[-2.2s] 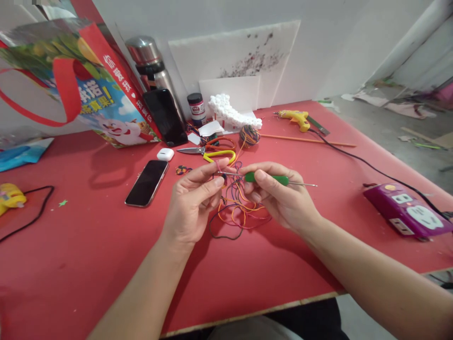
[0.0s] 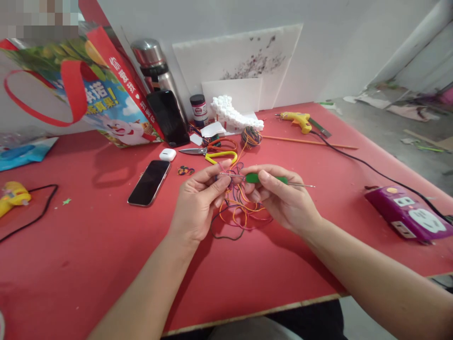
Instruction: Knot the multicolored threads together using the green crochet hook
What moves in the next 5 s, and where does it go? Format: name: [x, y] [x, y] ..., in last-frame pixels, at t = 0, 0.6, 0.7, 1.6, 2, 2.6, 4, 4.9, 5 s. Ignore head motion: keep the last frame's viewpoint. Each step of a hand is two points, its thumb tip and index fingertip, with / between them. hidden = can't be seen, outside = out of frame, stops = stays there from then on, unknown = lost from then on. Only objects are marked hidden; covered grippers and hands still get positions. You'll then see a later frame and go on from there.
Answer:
green crochet hook: [267, 179] [262, 189] [259, 194] [277, 189] [286, 188] [271, 182] [261, 187] [276, 189] [280, 189]
left hand: [239, 177]/[232, 162] [239, 176]/[227, 157] [242, 175]/[230, 159] [227, 186]/[231, 164] [228, 193]/[242, 174] [240, 184]/[237, 164] [235, 175]/[227, 160] [224, 187]/[235, 166] [223, 188]/[237, 169]
right hand: [259, 173]/[247, 173] [248, 182]/[237, 175] [245, 189]/[233, 179] [258, 188]/[243, 184] [269, 187]/[253, 182] [260, 178]/[247, 172] [248, 181]/[236, 176] [260, 187]/[244, 184] [263, 187]/[247, 185]

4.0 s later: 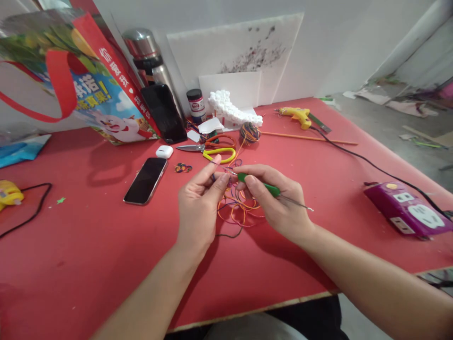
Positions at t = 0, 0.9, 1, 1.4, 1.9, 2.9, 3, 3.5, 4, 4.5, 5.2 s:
green crochet hook: [259, 184] [275, 187] [278, 187] [289, 181] [269, 178] [265, 190] [269, 188] [278, 190] [274, 180] [271, 174] [267, 175]
left hand: [233, 172]/[224, 157] [221, 185]/[232, 163] [219, 186]/[234, 166] [221, 193]/[242, 179] [236, 176]/[235, 164] [227, 181]/[227, 161] [223, 181]/[225, 161] [214, 192]/[230, 175] [232, 189]/[234, 168] [241, 184]/[232, 160] [232, 174]/[230, 160]
right hand: [246, 179]/[233, 174] [258, 185]/[241, 182] [261, 185]/[244, 182] [275, 178]/[260, 178] [261, 172]/[246, 171] [249, 189]/[234, 181] [252, 187]/[237, 181] [259, 188]/[243, 189] [262, 175]/[248, 177] [259, 164]/[249, 168] [256, 166]/[244, 169]

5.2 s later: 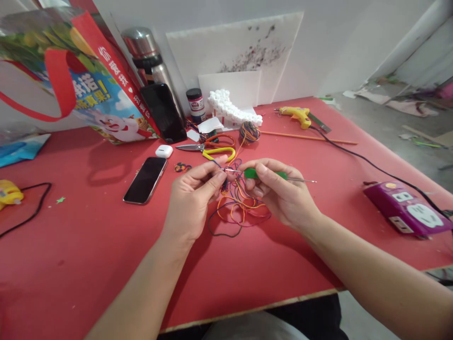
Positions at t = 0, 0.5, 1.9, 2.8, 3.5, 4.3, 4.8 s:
green crochet hook: [266, 175] [259, 190] [281, 181] [272, 189] [269, 179] [265, 183] [265, 172]
multicolored threads: [233, 194] [232, 195] [235, 199] [236, 192] [233, 188] [234, 189] [234, 184]
left hand: [232, 174]/[229, 160] [237, 178]/[230, 161] [228, 196]/[234, 178] [253, 197]/[246, 162] [238, 178]/[230, 159] [243, 187]/[234, 159] [225, 169]/[226, 157]
right hand: [255, 165]/[244, 168] [243, 189]/[231, 181] [265, 179]/[252, 185] [242, 188]/[235, 184] [245, 175]/[238, 173] [238, 181]/[237, 184] [241, 167]/[241, 175]

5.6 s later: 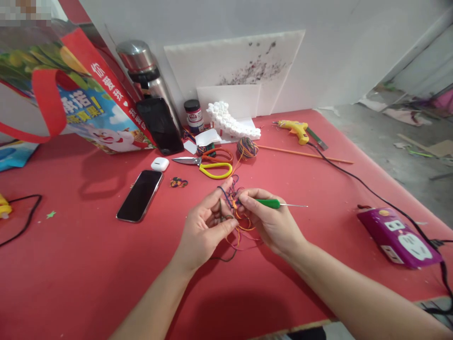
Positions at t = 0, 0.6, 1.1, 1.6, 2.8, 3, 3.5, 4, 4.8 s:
green crochet hook: [263, 203] [258, 202] [262, 201] [266, 214] [256, 219] [259, 216] [258, 213] [260, 211] [262, 215]
multicolored threads: [236, 212] [238, 208] [239, 210] [236, 215] [231, 220] [232, 220] [231, 222] stops
left hand: [241, 218]/[234, 179] [242, 219]/[231, 175] [238, 217]/[229, 174] [234, 204]/[214, 173] [234, 208]/[226, 183] [237, 213]/[228, 185] [234, 207]/[226, 189] [229, 205]/[223, 187] [227, 204]/[218, 187]
right hand: [239, 196]/[241, 199] [241, 199]/[241, 205] [241, 197]/[244, 202] [240, 202]/[239, 209] [236, 210]/[233, 210] [234, 208]/[237, 210] [234, 207]/[236, 207] [240, 208]/[233, 209] [249, 206]/[233, 202]

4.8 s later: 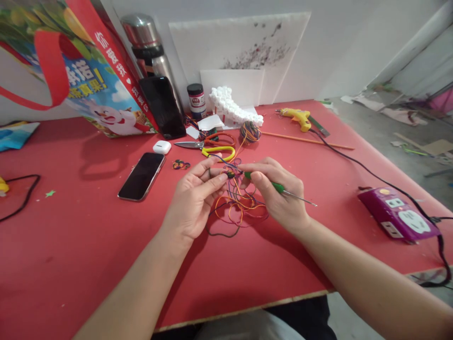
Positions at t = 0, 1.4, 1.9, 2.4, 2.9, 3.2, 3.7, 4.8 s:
green crochet hook: [265, 182] [268, 187] [268, 193] [262, 190] [265, 187] [263, 188] [264, 189] [279, 178]
multicolored threads: [233, 194] [237, 194] [236, 195] [236, 195] [237, 196] [236, 195] [236, 195] [242, 197]
left hand: [230, 175]/[220, 160] [234, 182]/[234, 173] [241, 185]/[245, 174] [245, 184]/[238, 168] [244, 184]/[237, 168] [243, 180]/[236, 169] [243, 181]/[235, 163] [245, 195]/[247, 170]
right hand: [252, 174]/[237, 171] [244, 181]/[235, 179] [243, 186]/[234, 182] [245, 184]/[233, 174] [242, 181]/[239, 174] [241, 181]/[238, 175] [247, 181]/[236, 173] [263, 168]/[260, 181]

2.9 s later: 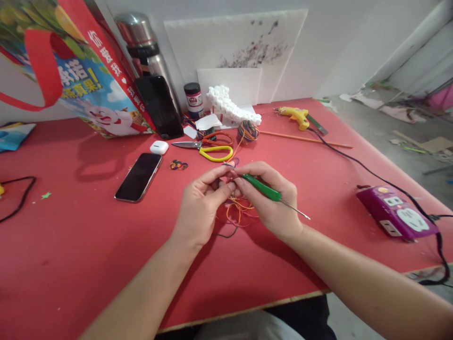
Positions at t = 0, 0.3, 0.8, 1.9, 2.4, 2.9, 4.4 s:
green crochet hook: [262, 187] [260, 188] [261, 190] [276, 179] [284, 175] [273, 177] [272, 183]
left hand: [241, 184]/[234, 168] [240, 180]/[233, 169] [239, 181]/[231, 163] [242, 196]/[244, 171] [241, 191]/[241, 171] [243, 190]/[240, 167] [241, 185]/[235, 165]
right hand: [239, 181]/[236, 174] [238, 181]/[235, 175] [244, 181]/[232, 173] [260, 168]/[257, 181] [268, 165]/[265, 179] [256, 171]/[252, 176] [250, 173]/[242, 175]

